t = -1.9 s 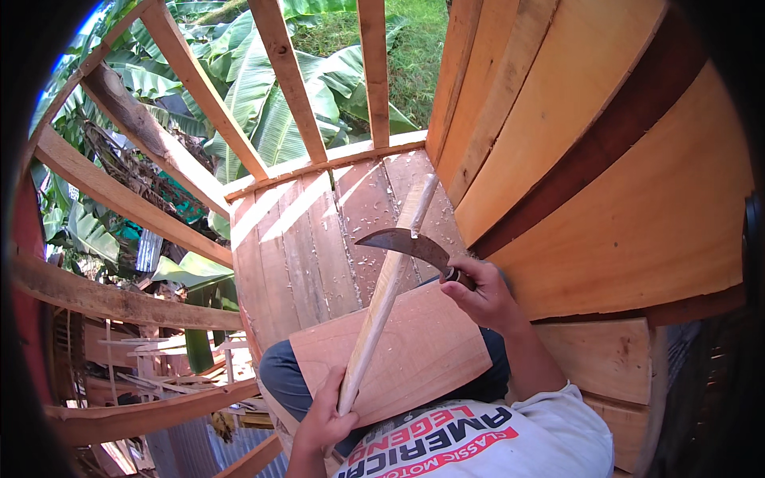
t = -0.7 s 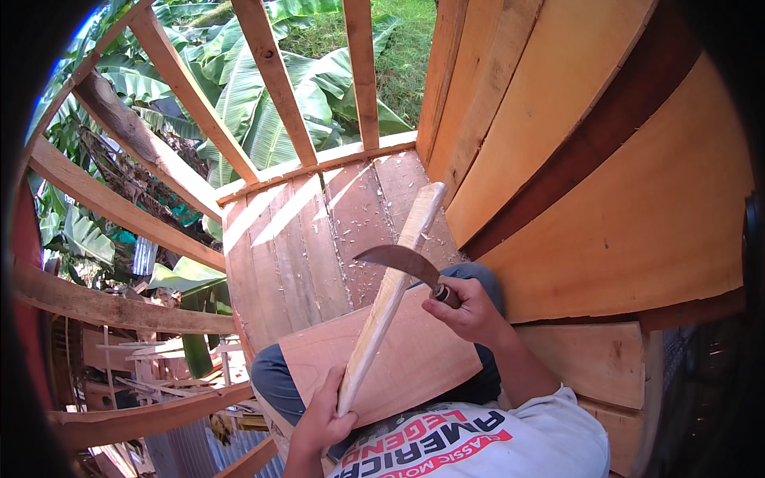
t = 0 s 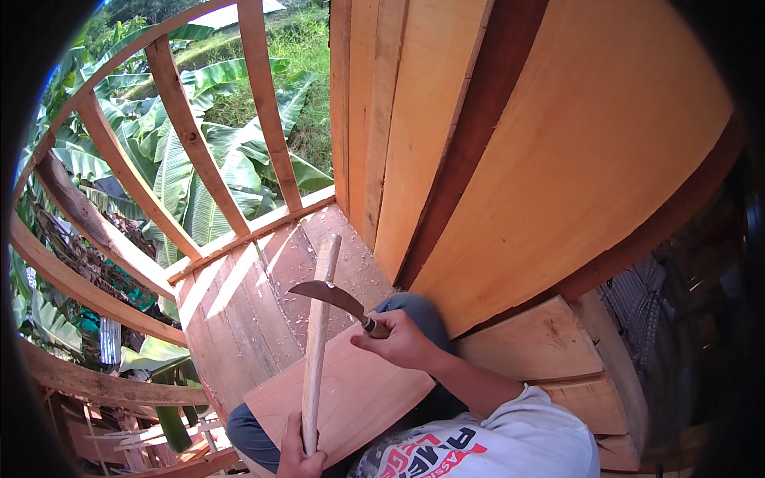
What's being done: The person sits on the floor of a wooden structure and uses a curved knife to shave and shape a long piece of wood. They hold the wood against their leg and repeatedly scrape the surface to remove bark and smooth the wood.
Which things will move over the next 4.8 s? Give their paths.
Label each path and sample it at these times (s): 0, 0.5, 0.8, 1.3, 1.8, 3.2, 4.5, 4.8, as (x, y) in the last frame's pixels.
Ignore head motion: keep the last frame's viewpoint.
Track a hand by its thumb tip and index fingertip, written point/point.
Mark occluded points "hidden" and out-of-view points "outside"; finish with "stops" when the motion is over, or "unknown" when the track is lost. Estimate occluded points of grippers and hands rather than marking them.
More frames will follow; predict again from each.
curved knife: (342, 301) (363, 301) (371, 299) (355, 323) (340, 362) (337, 368) (351, 324) (349, 325)
long pale piece of wood: (317, 341) (318, 341) (289, 351) (305, 359) (306, 369) hidden (328, 362) (324, 364)
left hand: (317, 451)/(302, 413) (329, 461)/(315, 420) (332, 470)/(303, 424) (332, 473)/(300, 426) (325, 466)/(303, 427) unknown
right hand: (349, 343)/(372, 347) (374, 338)/(397, 338) (373, 358)/(389, 354) (373, 367)/(385, 356) (360, 380)/(368, 367) (367, 366)/(365, 349) (365, 353)/(376, 361) (362, 356)/(372, 360)

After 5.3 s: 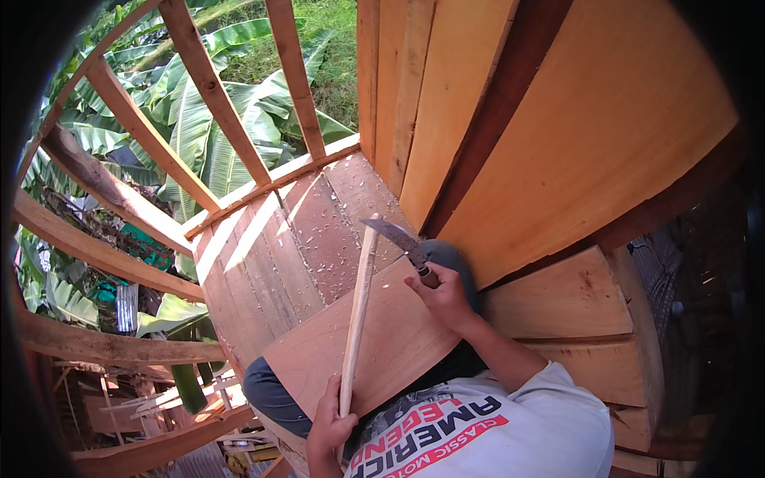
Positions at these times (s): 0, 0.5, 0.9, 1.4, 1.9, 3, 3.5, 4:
curved knife: (410, 247) (382, 270) (373, 276) (371, 263) (368, 267) (372, 251) (359, 242) (386, 195)
long pale piece of wood: (357, 317) (358, 316) (347, 319) (347, 312) (354, 315) (327, 301) (345, 300) (343, 304)
left hand: (353, 417)/(347, 379) (356, 424)/(350, 382) (356, 421)/(348, 381) (357, 418)/(346, 379) (354, 416)/(347, 377) (351, 414)/(346, 378) (352, 410)/(347, 369) (358, 403)/(341, 361)
right hand: (405, 283)/(424, 290) (396, 310)/(407, 317) (390, 308)/(402, 312) (381, 296)/(392, 298) (391, 303)/(397, 303) (399, 270)/(406, 288) (384, 265)/(394, 282) (412, 222)/(416, 243)

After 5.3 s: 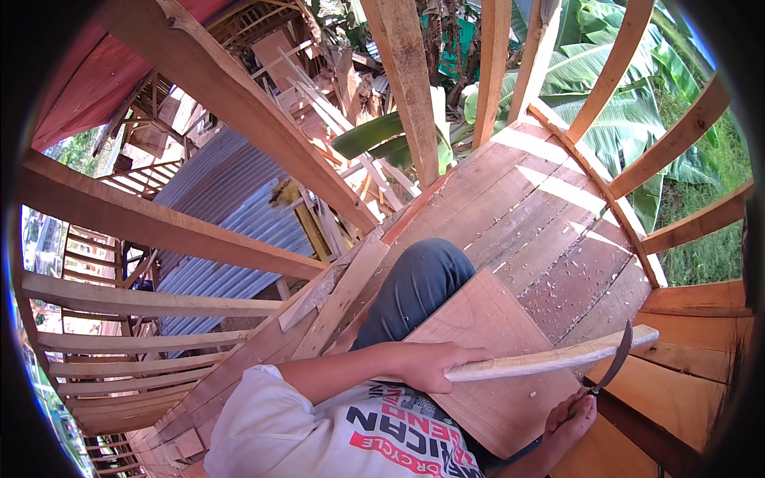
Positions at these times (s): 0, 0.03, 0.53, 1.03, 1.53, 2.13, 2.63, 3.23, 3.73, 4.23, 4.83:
curved knife: (617, 363) (617, 365) (607, 369) (642, 405) (556, 359) (521, 365) (504, 364) (495, 362) (587, 338) (502, 353) (495, 350)
long pale piece of wood: (553, 358) (554, 359) (543, 345) (538, 351) (543, 333) (500, 345) (467, 339) (468, 339) (464, 339) stops
left hand: (447, 385)/(492, 358) (447, 385)/(492, 358) (432, 382)/(473, 363) (429, 382)/(468, 361) (449, 380)/(480, 346) (421, 386)/(431, 345) (389, 386)/(392, 340) (397, 386)/(395, 325) stops
right hand: (593, 393)/(578, 395) (592, 393)/(577, 395) (587, 390)/(572, 397) (615, 412)/(597, 409) (545, 386)/(551, 385) (526, 380)/(533, 398) (509, 381)/(520, 397) (498, 376)/(516, 391) (570, 358)/(574, 383) (507, 368)/(526, 383) (501, 367)/(521, 388)

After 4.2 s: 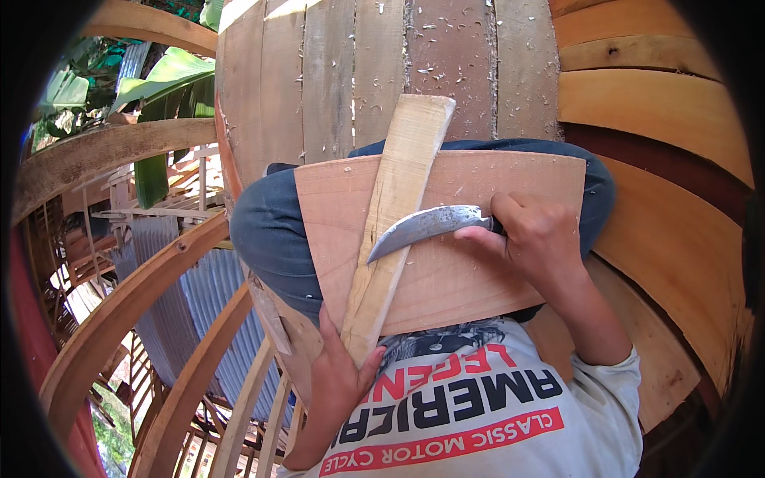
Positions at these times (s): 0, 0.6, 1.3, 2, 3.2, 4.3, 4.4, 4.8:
curved knife: (439, 220) (427, 226) (438, 218) (451, 185) (511, 96) (461, 177) (492, 122) (447, 207)
long pale piece of wood: (392, 227) (386, 227) (396, 223) (400, 221) (399, 221) (403, 217) (406, 220) (410, 218)
right hand: (461, 233)/(503, 221) (452, 241)/(502, 233) (473, 221)/(521, 214) (486, 178)/(528, 179) (519, 136)/(557, 159) (482, 189)/(529, 187) (521, 144)/(562, 160) (484, 215)/(533, 217)

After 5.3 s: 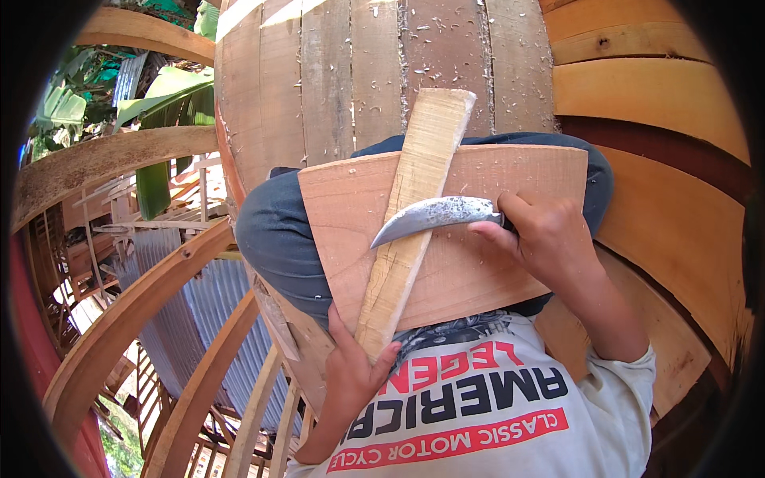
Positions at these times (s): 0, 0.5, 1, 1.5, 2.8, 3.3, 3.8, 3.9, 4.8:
curved knife: (443, 212) (451, 210) (450, 213) (451, 207) (471, 106) (425, 217) (487, 112) (426, 229) (527, 196)
long pale piece of wood: (410, 221) (404, 222) (405, 221) (408, 222) (390, 219) (386, 218) (386, 229) (390, 220) (320, 192)
left hand: (398, 342)/(330, 303) (399, 342)/(330, 303) (397, 340)/(330, 303) (399, 341)/(329, 301) (393, 340)/(324, 302) (390, 337)/(322, 299) (390, 339)/(324, 301) (390, 339)/(322, 299) (384, 391)/(392, 327)
right hand: (482, 219)/(521, 210) (470, 225)/(517, 213) (479, 212)/(533, 207) (483, 205)/(528, 191) (484, 135)/(527, 134) (453, 206)/(500, 195) (511, 155)/(534, 163) (472, 208)/(505, 198) (520, 228)/(511, 245)

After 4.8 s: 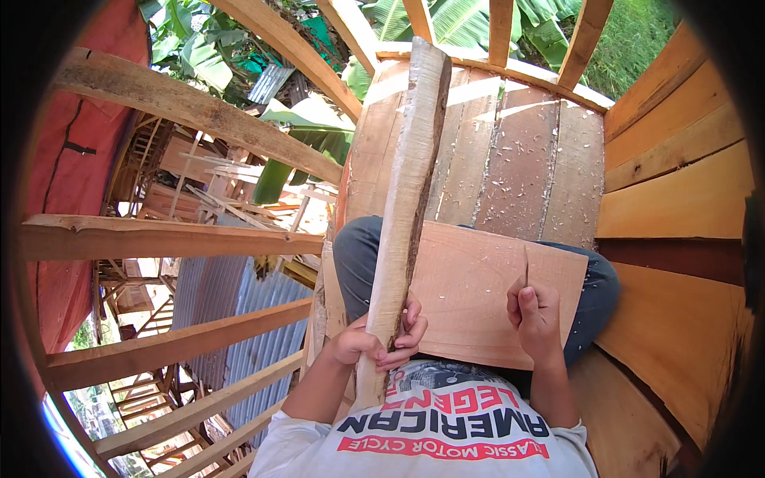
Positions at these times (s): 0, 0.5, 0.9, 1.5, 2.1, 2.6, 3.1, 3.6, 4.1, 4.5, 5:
curved knife: (526, 269) (626, 238) (518, 265) (531, 232) (485, 277) (501, 263) (590, 236) (553, 231) (558, 227) (503, 262) (533, 239)
long pale piece of wood: (403, 221) (565, 246) (553, 207) (536, 198) (538, 199) (535, 203) (563, 245) (533, 215) (536, 213) (533, 222) (526, 214)
left hand: (383, 357)/(409, 319) (498, 354)/(511, 336) (477, 325)/(489, 308) (453, 327)/(468, 305) (451, 329)/(460, 306) (445, 330)/(450, 311) (446, 346)/(456, 324) (441, 332)/(450, 303) (435, 330)/(444, 305) (431, 331)/(440, 310) (419, 324)/(430, 301)
right hand: (513, 286)/(510, 305) (558, 257)/(575, 282) (527, 276)/(545, 280) (530, 259)/(554, 267) (522, 259)/(543, 264) (523, 264)/(546, 267) (572, 251)/(580, 263) (549, 255)/(561, 267) (542, 258)/(558, 267) (541, 252)/(556, 257) (564, 239)/(574, 251)

